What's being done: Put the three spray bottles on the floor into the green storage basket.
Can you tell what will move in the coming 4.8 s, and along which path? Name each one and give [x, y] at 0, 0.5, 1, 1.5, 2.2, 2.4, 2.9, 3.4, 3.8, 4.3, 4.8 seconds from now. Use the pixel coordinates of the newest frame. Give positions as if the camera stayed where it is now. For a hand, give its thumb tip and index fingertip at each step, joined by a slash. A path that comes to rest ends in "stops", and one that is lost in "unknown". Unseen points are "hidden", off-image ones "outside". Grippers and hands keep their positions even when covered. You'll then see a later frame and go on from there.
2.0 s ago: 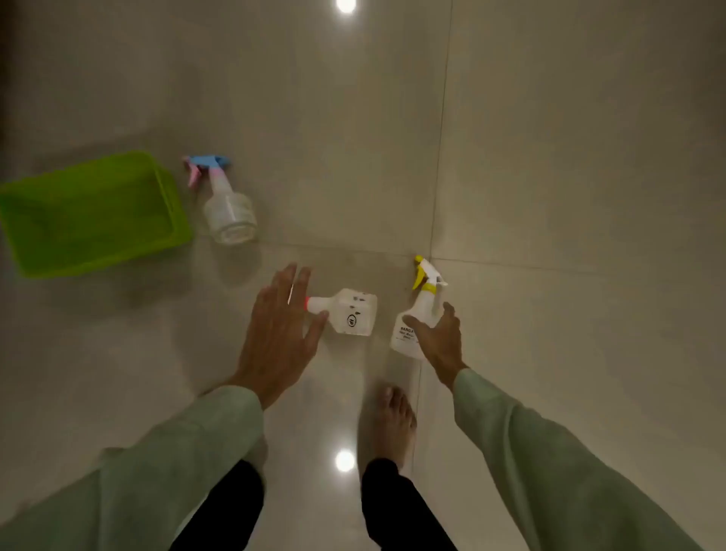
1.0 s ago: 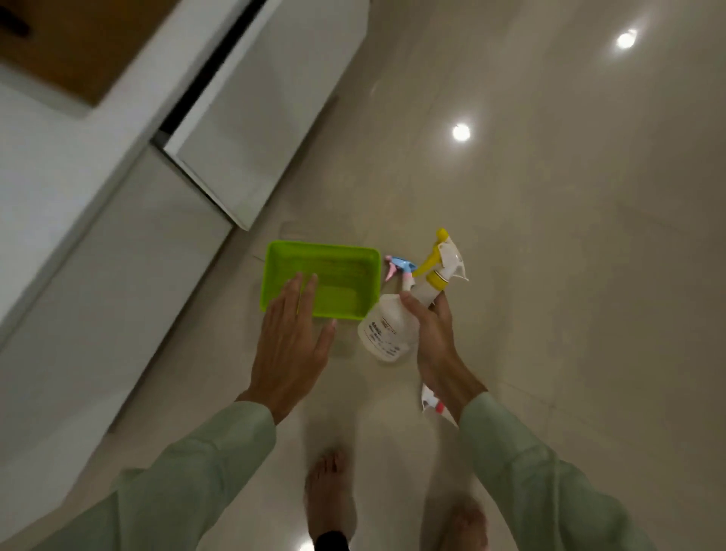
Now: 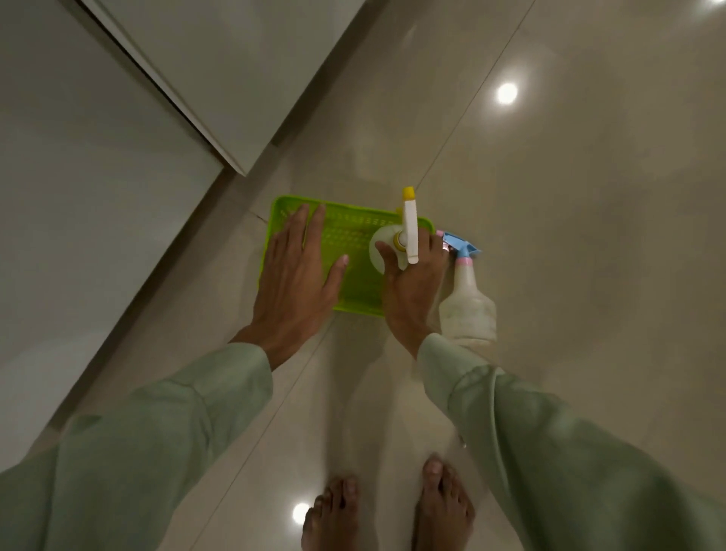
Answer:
spray bottle with red collar: [479, 432] [479, 432] [479, 432] [493, 438] [391, 338] [335, 287] [305, 240] [304, 231] stops
spray bottle with blue and pink head: [466, 302] [466, 302] [466, 302] [466, 302] [466, 302] [466, 302] [466, 302] [466, 302] [466, 302] [461, 308] [494, 327]
left hand: [342, 253]/[316, 206] [385, 314]/[363, 255] [486, 488]/[472, 405] [462, 478]/[450, 418] [314, 315]/[267, 221] [227, 260]/[190, 190] [240, 256]/[221, 208] [247, 264]/[233, 217] [360, 302]/[346, 245] [412, 321]/[402, 283] [387, 322]/[371, 277]
right hand: [381, 241]/[401, 242] [456, 317]/[492, 288] [550, 502]/[590, 461] [523, 502]/[524, 452] [390, 382]/[411, 329] [307, 305]/[323, 259] [294, 250]/[299, 225] [308, 275]/[333, 217] [467, 300]/[491, 272] [448, 291]/[458, 295] [490, 311]/[491, 290]

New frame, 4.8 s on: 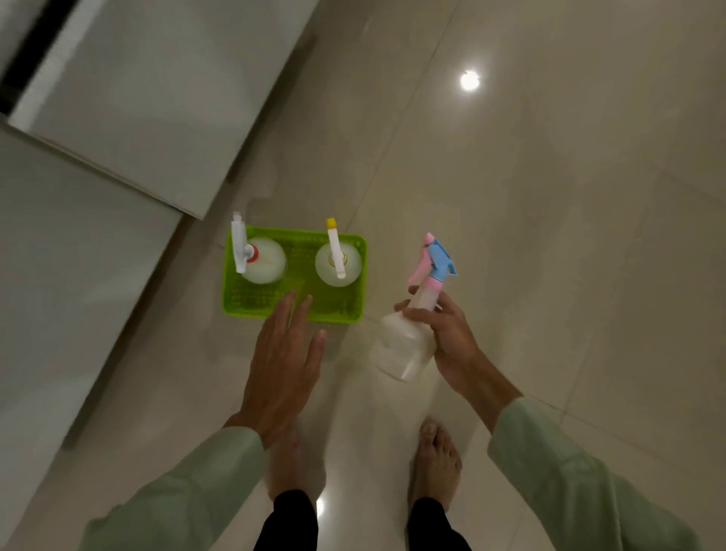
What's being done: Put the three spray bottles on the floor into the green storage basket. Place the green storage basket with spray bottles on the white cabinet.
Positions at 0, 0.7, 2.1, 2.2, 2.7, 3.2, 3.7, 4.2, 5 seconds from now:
spray bottle with yellow nozzle: [338, 261] [338, 261] [338, 261] [338, 261] [351, 260] [349, 232] outside outside outside
spray bottle with red collar: [259, 258] [259, 258] [259, 258] [259, 258] [265, 261] [176, 273] outside outside outside
spray bottle with blue and pink head: [412, 326] [286, 302] [293, 290] [293, 290] [306, 293] [272, 318] hidden outside outside
green storage basket: [295, 274] [295, 274] [295, 274] [295, 274] [306, 278] [269, 287] outside outside outside
left hand: [320, 334]/[307, 299] [222, 332]/[208, 299] [223, 303]/[203, 277] [225, 295]/[201, 275] [234, 311]/[231, 277] [136, 403]/[94, 332] unknown
right hand: [405, 315]/[408, 296] [268, 298]/[296, 283] [345, 309]/[375, 296] [347, 304]/[376, 290] [366, 310]/[359, 285] [417, 339]/[379, 265] unknown

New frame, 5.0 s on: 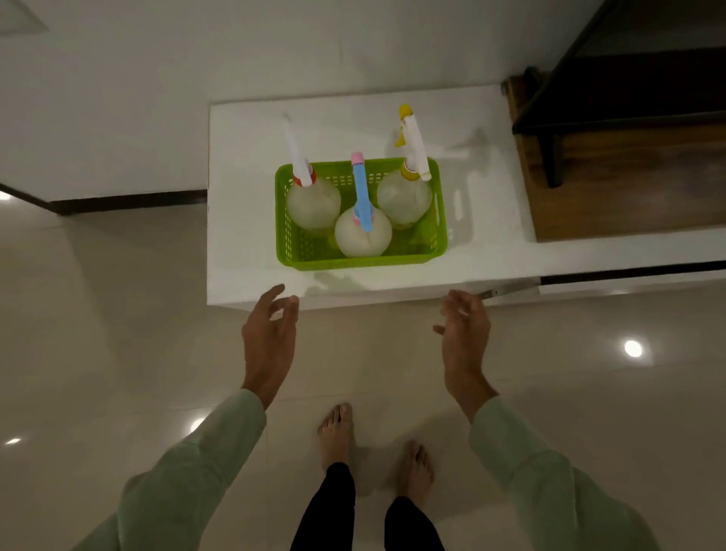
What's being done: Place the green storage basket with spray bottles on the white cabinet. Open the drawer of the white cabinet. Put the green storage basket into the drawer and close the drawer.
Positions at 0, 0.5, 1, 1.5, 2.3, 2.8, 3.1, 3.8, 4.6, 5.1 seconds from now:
spray bottle with yellow nozzle: [406, 189] [406, 189] [406, 189] [406, 189] [406, 189] [406, 189] [406, 189] [406, 189] [422, 269] [417, 363]
spray bottle with red collar: [311, 197] [311, 197] [311, 197] [311, 197] [311, 197] [311, 197] [311, 197] [311, 197] [309, 284] [334, 361]
spray bottle with blue and pink head: [363, 225] [363, 225] [363, 225] [363, 225] [363, 225] [363, 225] [363, 225] [363, 225] [372, 323] [377, 397]
green storage basket: [361, 214] [361, 214] [361, 214] [361, 214] [361, 214] [361, 214] [361, 214] [361, 214] [367, 301] [376, 383]
white cabinet drawer: [369, 299] [369, 299] [361, 296] [379, 329] [380, 363] [382, 385] [379, 390] stops
left hand: [293, 297]/[284, 286] [301, 316]/[317, 322] [287, 309]/[318, 301] [319, 376]/[318, 367] [342, 428]/[340, 411] [345, 470]/[345, 451] [339, 432]/[340, 410] [287, 238]/[259, 221] [278, 341]/[269, 302] [309, 399]/[304, 378]
right hand: [449, 300]/[449, 295] [429, 298]/[407, 305] [437, 295]/[403, 294] [415, 371]/[415, 363] [421, 416]/[420, 404] [424, 457]/[416, 439] [410, 437]/[411, 403] [426, 226]/[448, 206] [454, 334]/[445, 291] [445, 406]/[441, 376]

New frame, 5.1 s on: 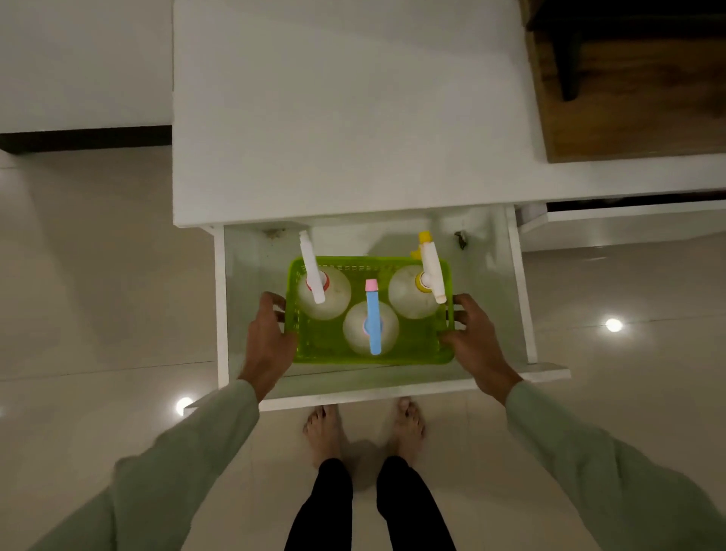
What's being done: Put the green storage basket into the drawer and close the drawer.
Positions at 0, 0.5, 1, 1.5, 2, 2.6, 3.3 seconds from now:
spray bottle with red collar: [322, 289] [336, 299] [336, 302] [336, 302] [336, 302] [336, 302] hidden
white cabinet drawer: [374, 318] [374, 318] [374, 318] [374, 318] [374, 306] [369, 268] [361, 226]
left hand: [294, 332]/[288, 308] [317, 333]/[310, 321] [319, 334]/[302, 317] [285, 392]/[274, 384] [317, 383]/[298, 388] [309, 317]/[288, 307] [298, 253]/[267, 228]
right hand: [445, 340]/[441, 307] [429, 322]/[429, 309] [429, 328]/[437, 302] [501, 381]/[528, 376] [459, 362]/[471, 359] [440, 294]/[467, 285] [422, 237]/[445, 221]

